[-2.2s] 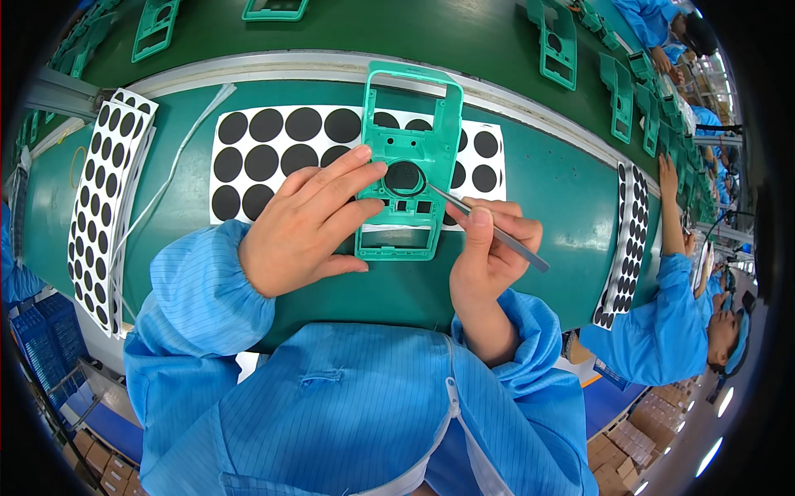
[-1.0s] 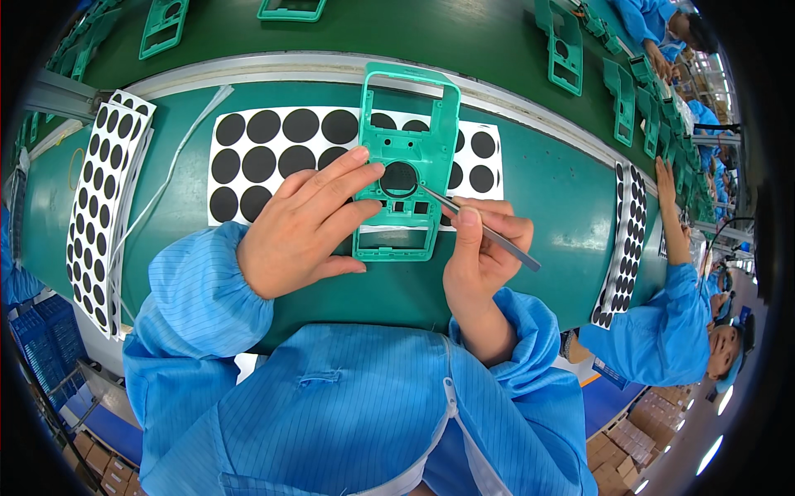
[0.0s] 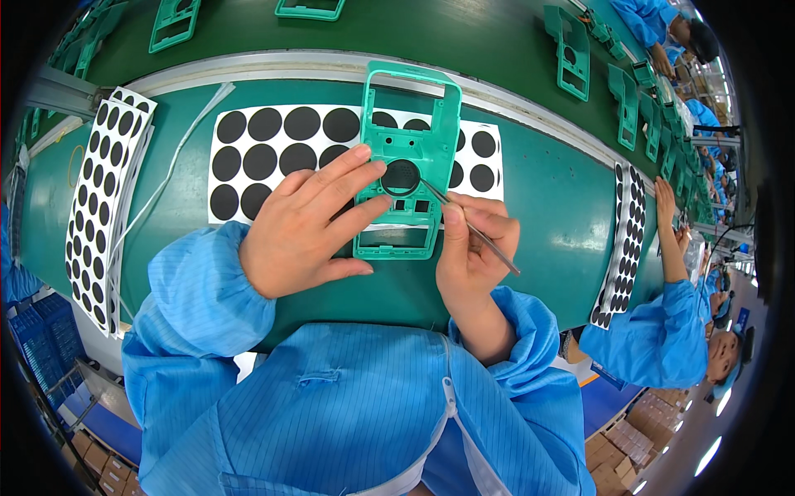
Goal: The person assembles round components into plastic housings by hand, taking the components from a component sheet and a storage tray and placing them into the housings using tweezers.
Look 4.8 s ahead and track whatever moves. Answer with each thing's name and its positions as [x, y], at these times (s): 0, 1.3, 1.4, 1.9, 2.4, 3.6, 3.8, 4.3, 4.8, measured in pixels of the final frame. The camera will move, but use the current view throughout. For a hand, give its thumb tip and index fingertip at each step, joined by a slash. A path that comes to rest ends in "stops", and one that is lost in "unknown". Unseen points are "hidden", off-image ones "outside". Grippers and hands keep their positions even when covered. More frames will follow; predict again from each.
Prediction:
metal tweezers: [472, 227] [487, 237] [482, 238] [464, 238] [450, 215] [447, 212] [443, 211] [465, 200] [438, 211]
green plastic housing: [407, 161] [410, 166] [411, 166] [408, 163] [411, 158] [412, 155] [412, 156] [416, 159] [426, 154]
thin black ring: [401, 177] [403, 179] [405, 179] [403, 179] [407, 171] [407, 171] [407, 173] [415, 175] [421, 173]
left hand: [359, 271]/[382, 205] [389, 247]/[404, 198] [388, 247]/[405, 199] [389, 252]/[401, 195] [377, 248]/[374, 163] [378, 245]/[375, 168] [378, 246]/[375, 170] [380, 243]/[382, 183] [368, 236]/[373, 185]
right hand: [445, 211]/[466, 216] [440, 215]/[468, 215] [436, 221]/[461, 216] [429, 220]/[446, 219] [418, 204]/[443, 197] [411, 203]/[434, 197] [410, 204]/[432, 199] [437, 195]/[454, 191] [411, 204]/[419, 203]

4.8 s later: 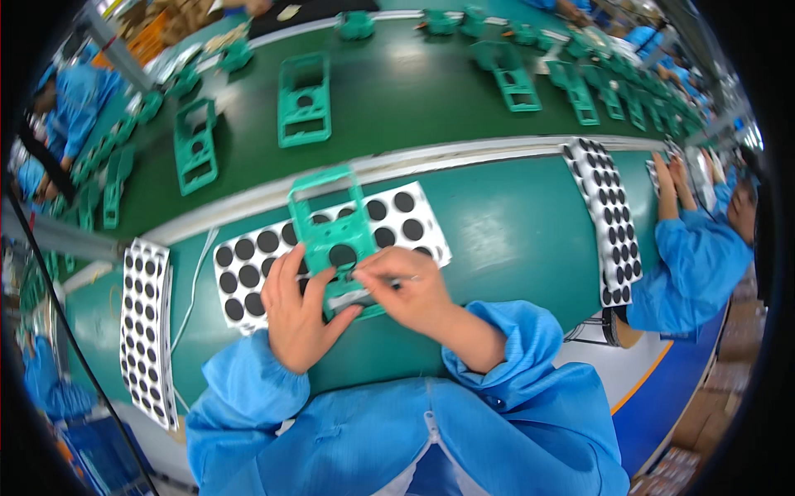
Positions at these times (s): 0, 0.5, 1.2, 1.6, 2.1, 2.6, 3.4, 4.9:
metal tweezers: [383, 277] [439, 209] [506, 189] [498, 194] [436, 208] [412, 235] [393, 273] [444, 212]
green plastic housing: [338, 243] [370, 244] [446, 39] [433, 75] [423, 82] stops
green plastic housing: [195, 146] [195, 146] [195, 146] [195, 146] [195, 146] [195, 146] [195, 146] [254, 166]
thin black ring: [342, 257] [368, 253] [447, 44] [433, 79] [423, 84] stops
thin black ring: hidden hidden hidden hidden hidden [360, 280] [361, 280] [367, 202]
left hand: [348, 313]/[331, 274] [338, 317]/[348, 287] [426, 113]/[419, 96] [423, 129]/[424, 104] [340, 314]/[331, 240] [349, 306]/[359, 280] [350, 297]/[356, 276] [241, 187]/[243, 177]
right hand: [360, 279]/[365, 276] [427, 199]/[431, 204] [508, 174]/[504, 183] [499, 180]/[495, 190] [421, 200]/[430, 205] [393, 238]/[405, 234] [382, 278]/[392, 274] [444, 200]/[449, 208]

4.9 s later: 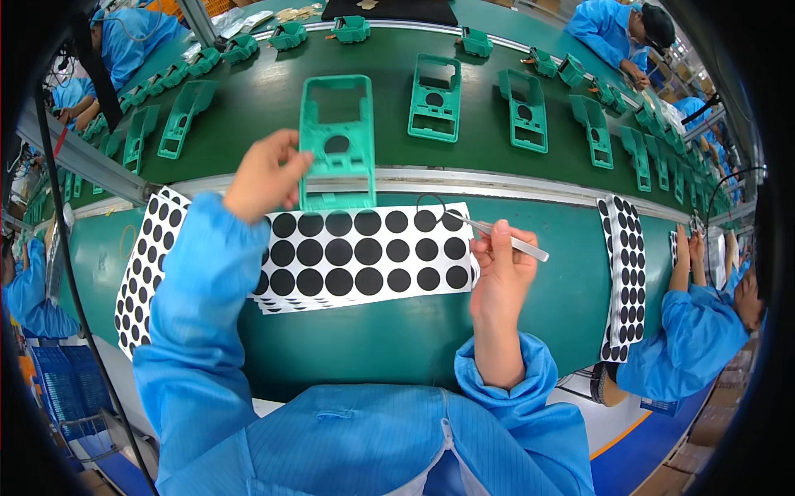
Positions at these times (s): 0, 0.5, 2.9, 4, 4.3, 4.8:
metal tweezers: [499, 236] [450, 279] [428, 295] [427, 289] stops
green plastic housing: [337, 143] [367, 251] [369, 249] stops
thin black ring: [430, 207] [378, 247] [369, 262] stops
left hand: [311, 158]/[312, 149] [349, 288]/[335, 248] [350, 319]/[357, 285] stops
right hand: [503, 225]/[504, 233] [428, 271]/[449, 269] [404, 284]/[424, 283] [402, 279]/[418, 278] stops

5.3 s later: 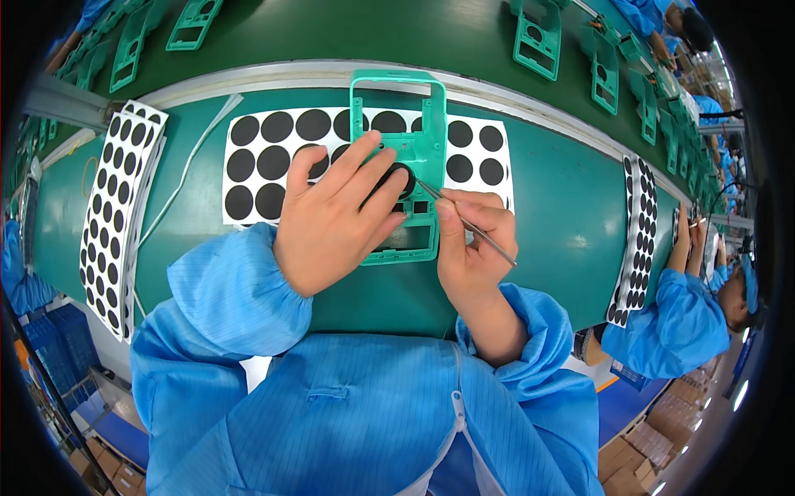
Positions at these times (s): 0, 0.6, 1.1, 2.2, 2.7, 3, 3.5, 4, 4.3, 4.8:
metal tweezers: [467, 222] [458, 236] [461, 231] [536, 161] [498, 149] [406, 194] [385, 219] [380, 217] [387, 193] [395, 190]
green plastic housing: [397, 166] [393, 170] [392, 157] outside [497, 1] stops
thin black ring: [396, 181] [398, 187] [399, 174] outside [497, 3] stops
left hand: [387, 218]/[399, 180] [387, 224]/[405, 184] [385, 211]/[409, 171] outside [684, 331]/[707, 318] unknown
right hand: [435, 207]/[458, 208] [430, 218]/[455, 219] [429, 210]/[454, 206] [549, 149]/[537, 153] [514, 164]/[514, 162] [371, 190]/[389, 180] [354, 227]/[367, 213] [348, 221]/[360, 211] [362, 195]/[374, 184] [367, 189]/[379, 184]

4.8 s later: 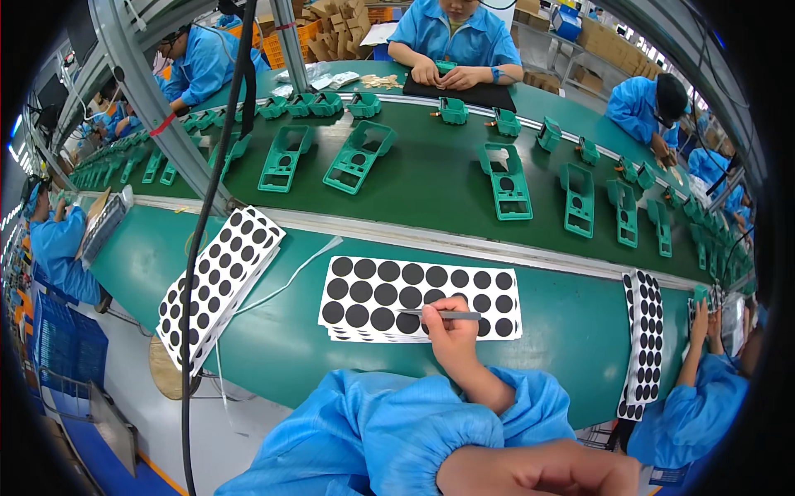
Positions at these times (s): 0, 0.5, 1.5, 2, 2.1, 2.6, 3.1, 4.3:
metal tweezers: [440, 314] [430, 317] [429, 319] [429, 317] [428, 316] [427, 318] [430, 320] [483, 283]
left hand: outside outside [584, 470]/[607, 472] outside outside outside [580, 483]/[624, 464] [411, 343]/[417, 275]
right hand: [422, 312]/[430, 310] [417, 316]/[424, 315] [413, 316]/[418, 316] [415, 313]/[419, 315] [415, 312]/[419, 315] [414, 314]/[417, 317] [411, 318]/[418, 317] [474, 274]/[476, 277]

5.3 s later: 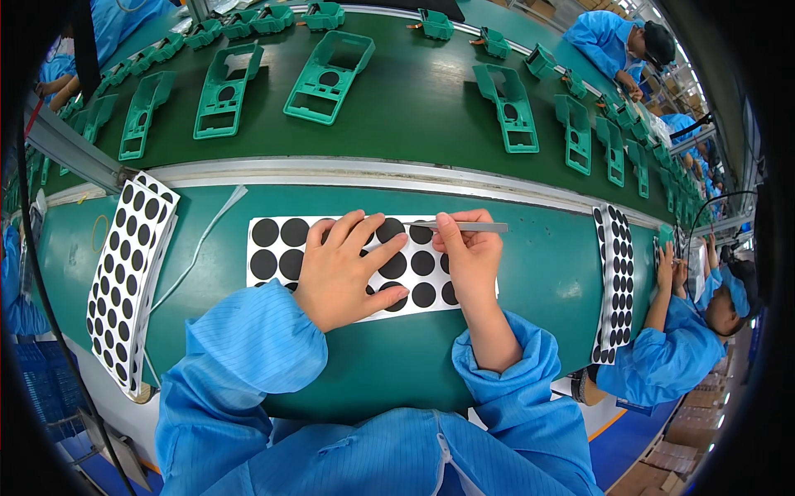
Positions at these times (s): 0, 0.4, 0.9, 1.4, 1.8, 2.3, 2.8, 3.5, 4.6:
metal tweezers: [457, 226] [437, 245] [449, 230] [442, 230] [416, 259] [462, 213] [470, 213] [453, 246] [433, 281]
green plastic housing: [329, 77] [329, 77] [329, 77] [329, 77] [329, 77] [329, 77] [351, 87] [366, 254] [318, 242]
thin black ring: hidden hidden hidden hidden [372, 260] [400, 195] [400, 192] [366, 229] [356, 252]
left hand: [400, 292]/[403, 242] [388, 273]/[386, 241] [384, 267]/[382, 237] [380, 267]/[379, 239] [375, 269]/[370, 216] [339, 180]/[333, 130] [315, 94]/[309, 99] [325, 285]/[313, 232] [344, 332]/[346, 280]
right hand: [441, 217]/[449, 222] [414, 244]/[422, 245] [432, 223]/[441, 225] [424, 225]/[430, 228] [399, 258]/[407, 259] [468, 204]/[464, 208] [474, 201]/[467, 208] [445, 235]/[449, 239] [412, 274]/[429, 271]

